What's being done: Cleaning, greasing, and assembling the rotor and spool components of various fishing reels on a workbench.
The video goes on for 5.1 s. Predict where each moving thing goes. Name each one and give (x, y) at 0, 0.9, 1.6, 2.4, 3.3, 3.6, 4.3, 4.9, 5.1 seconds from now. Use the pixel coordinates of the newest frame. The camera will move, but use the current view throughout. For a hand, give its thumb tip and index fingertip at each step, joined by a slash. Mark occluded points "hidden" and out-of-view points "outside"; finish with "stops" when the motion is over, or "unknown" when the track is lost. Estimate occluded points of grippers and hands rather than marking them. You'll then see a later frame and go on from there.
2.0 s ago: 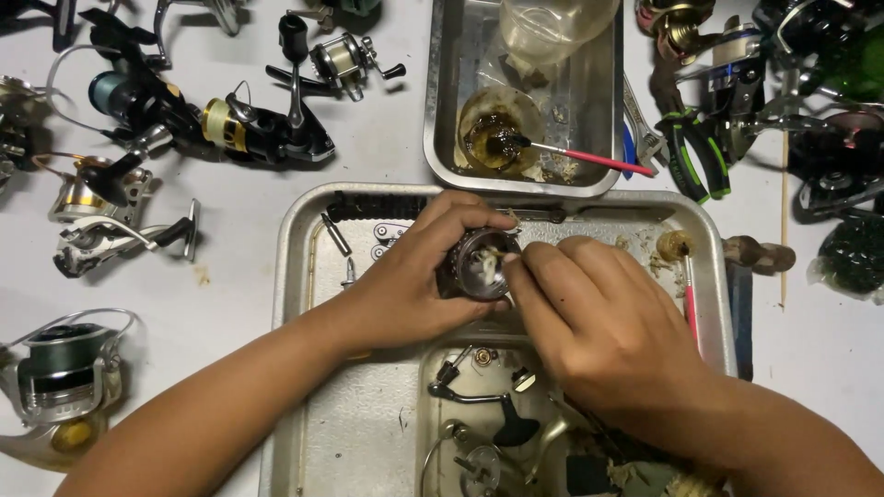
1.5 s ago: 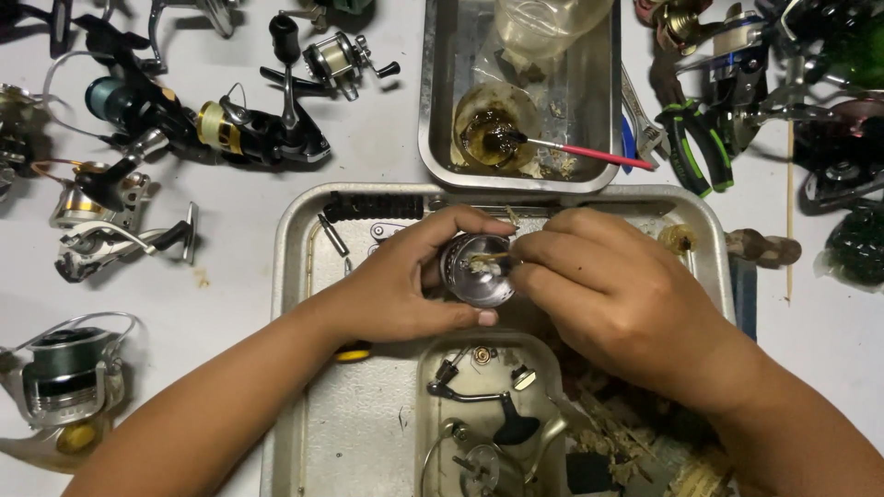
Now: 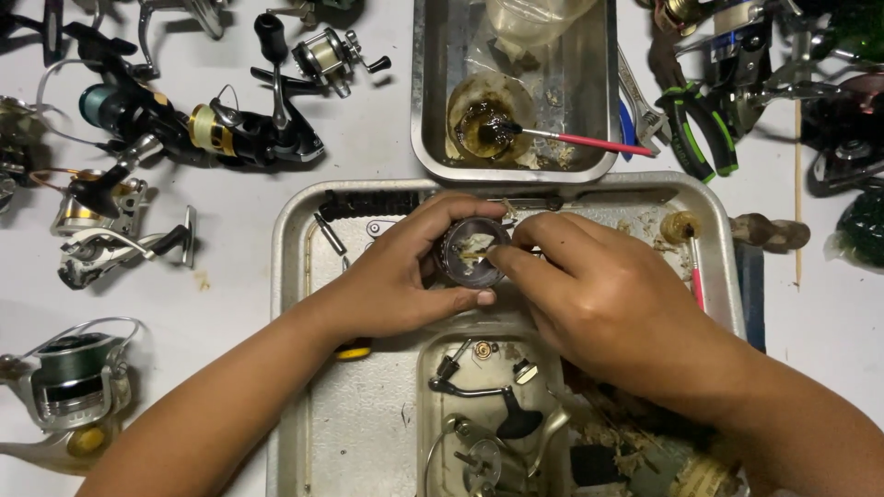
short wooden stick: (481, 253) (484, 247) (482, 252) (479, 250) (488, 255) (495, 241) (481, 243) stops
right hand: (499, 285)/(506, 258) (521, 273)/(503, 243) (511, 271)/(502, 251) (516, 273)/(495, 244) (514, 271)/(517, 257) (526, 260)/(517, 237) (510, 254)/(500, 236) (514, 246)/(507, 242) (505, 252)/(497, 243)

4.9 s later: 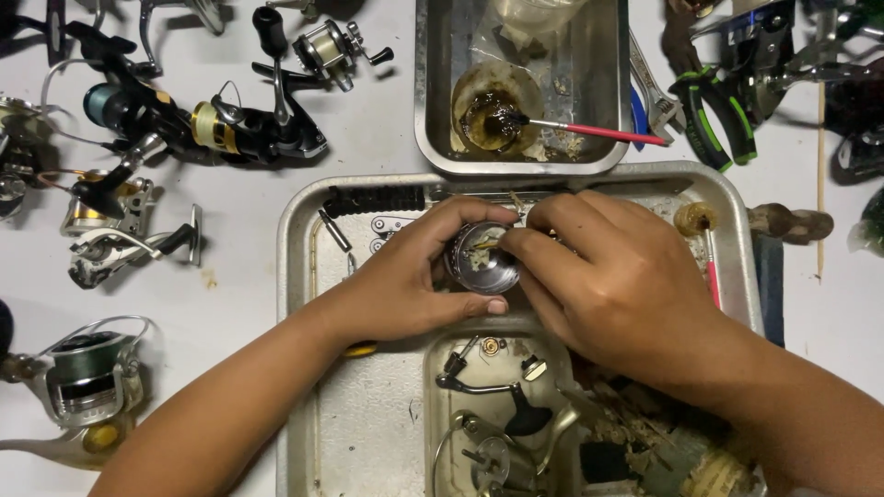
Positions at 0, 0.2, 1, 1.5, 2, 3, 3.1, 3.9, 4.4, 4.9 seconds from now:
short wooden stick: (489, 244) (484, 245) (488, 255) (497, 255) (493, 259) (484, 266) (483, 266) stops
small wad of tissue: (481, 250) (480, 249) (484, 248) (483, 256) (482, 263) (473, 258) (473, 258) (480, 269) stops
right hand: (523, 242)/(515, 238) (513, 248)/(505, 239) (521, 256)/(513, 255) (525, 260)/(527, 251) (521, 263)/(520, 256) (511, 277)/(510, 266) stops

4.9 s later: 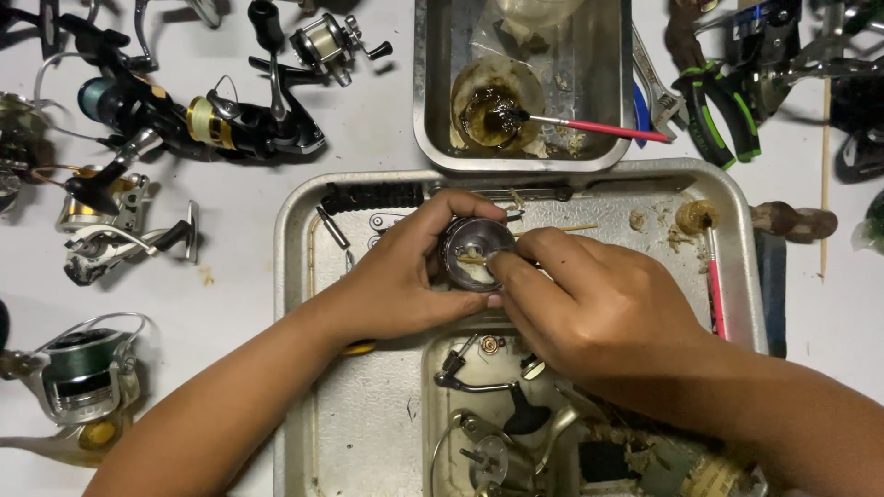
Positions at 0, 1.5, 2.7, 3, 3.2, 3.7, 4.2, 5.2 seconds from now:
perforated silver reel spool: (478, 253) (476, 259) (472, 262) (471, 266) (470, 267) (472, 268) (475, 281) (474, 280)
short wooden stick: (478, 260) hidden (500, 288) (490, 298) (488, 294) (486, 297) (493, 315) (495, 315)
left hand: (497, 301)/(499, 219) (502, 313)/(505, 226) (507, 318)/(512, 232) (507, 324)/(512, 236) (511, 324)/(512, 238) (512, 327)/(514, 243) (508, 340)/(517, 258) (507, 337)/(519, 262)
right hand: (506, 279)/(502, 263) (510, 253)/(516, 252) (496, 269)/(499, 259) (493, 280)/(487, 261) (493, 279)/(498, 263) (475, 295)/(496, 265) (496, 296)/(497, 283) (496, 317)/(494, 284)

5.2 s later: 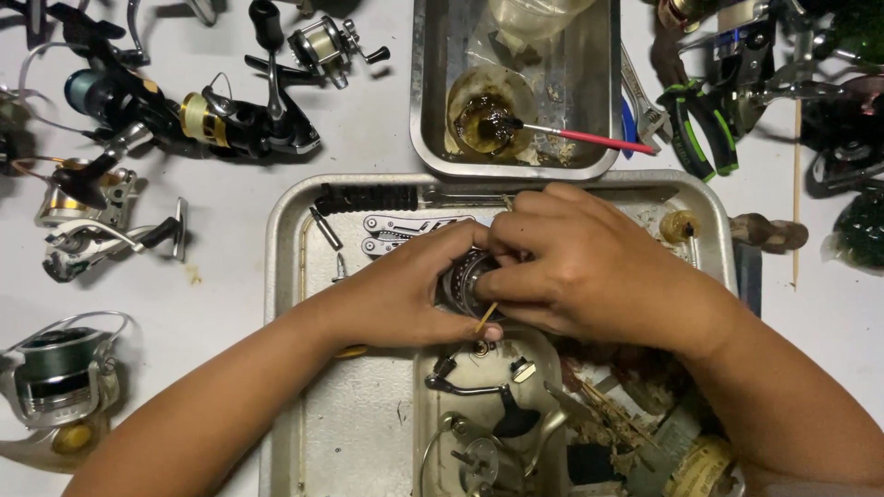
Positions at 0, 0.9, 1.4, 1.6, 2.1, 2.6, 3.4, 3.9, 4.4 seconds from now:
perforated silver reel spool: (467, 282) (462, 244) (451, 242) (446, 246) (459, 258) (448, 248) (454, 243) stops
short wooden stick: (486, 316) (636, 238) (488, 286) (483, 288) (515, 295) (475, 278) (476, 282) (474, 276) (490, 273)
left hand: (498, 337)/(510, 265) (491, 296)/(481, 214) (487, 288)/(480, 204) (484, 289)/(480, 219) (493, 300)/(493, 232) (477, 280)/(475, 212) (467, 272)/(468, 201) (463, 269)/(469, 200) (471, 273)/(470, 205)
right hand: (487, 319)/(486, 286) (582, 209)/(583, 212) (490, 230)/(499, 234) (501, 224)/(502, 237) (504, 258)/(526, 270) (499, 230)/(505, 243) (502, 219)/(511, 248) (488, 234)/(500, 242) (481, 244)/(502, 244)

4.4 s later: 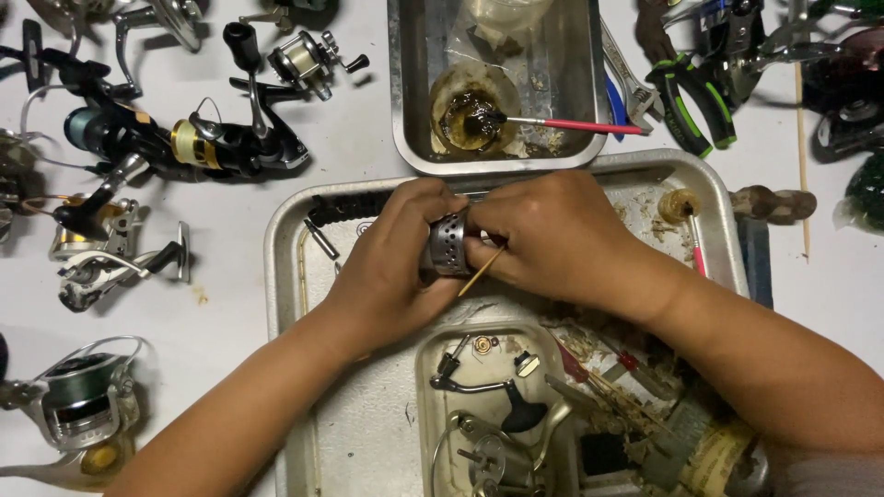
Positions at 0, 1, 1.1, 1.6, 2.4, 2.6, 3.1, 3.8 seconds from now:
perforated silver reel spool: (446, 244) (448, 242) (452, 242) (448, 237) (433, 222) (433, 220) (435, 221) outside
short wooden stick: (482, 269) (514, 271) (536, 250) (548, 230) (555, 220) (554, 232) (551, 266) (547, 311)
small wad of tissue: hidden (473, 216) (491, 219) (498, 205) (492, 196) hidden hidden hidden
left hand: (463, 271)/(454, 204) (476, 273)/(462, 199) (484, 278)/(466, 202) (483, 280)/(463, 198) (466, 255)/(440, 199) (461, 250)/(442, 200) (442, 240)/(443, 204) outside
right hand: (471, 241)/(492, 239) (483, 247)/(476, 248) (501, 222)/(497, 219) (507, 205)/(497, 197) (503, 197)/(488, 183) (501, 193)/(486, 171) (548, 147)/(508, 122) (597, 142)/(592, 100)

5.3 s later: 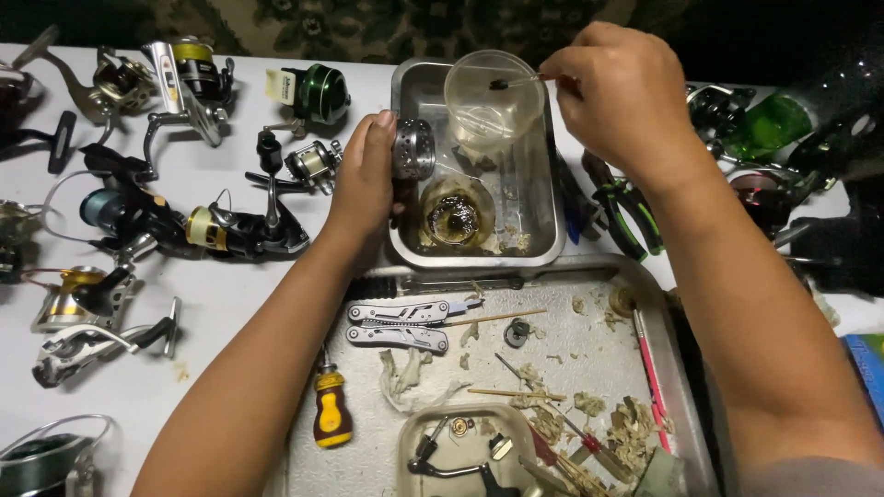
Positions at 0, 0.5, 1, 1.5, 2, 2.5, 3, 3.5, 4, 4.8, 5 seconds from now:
perforated silver reel spool: (410, 148) (436, 172) (440, 173) (439, 172) (440, 182) (445, 188) (455, 194) (449, 192) (445, 190) stops
red-handled brush with black bristles: (539, 77) (495, 169) (498, 179) (505, 174) (494, 205) (526, 188) (499, 206) (522, 196) (494, 210) (517, 206) (472, 232)
left hand: (387, 114)/(400, 148) (437, 148)/(436, 155) (445, 169)/(449, 141) (445, 175)/(450, 132) (457, 197)/(458, 119) (453, 223)/(463, 127) (472, 200)/(472, 146) (469, 195)/(465, 134) (464, 197)/(456, 129) (453, 195)/(445, 131) (457, 197)/(452, 136)
right hand: (571, 77)/(545, 68) (515, 179)/(512, 168) (514, 186)/(517, 179) (535, 170)/(524, 170) (513, 212)/(514, 201) (519, 178)/(525, 183) (507, 223)/(513, 211) (525, 190)/(522, 189) (501, 211)/(503, 210) (515, 196)/(506, 190) (496, 242)/(485, 231)

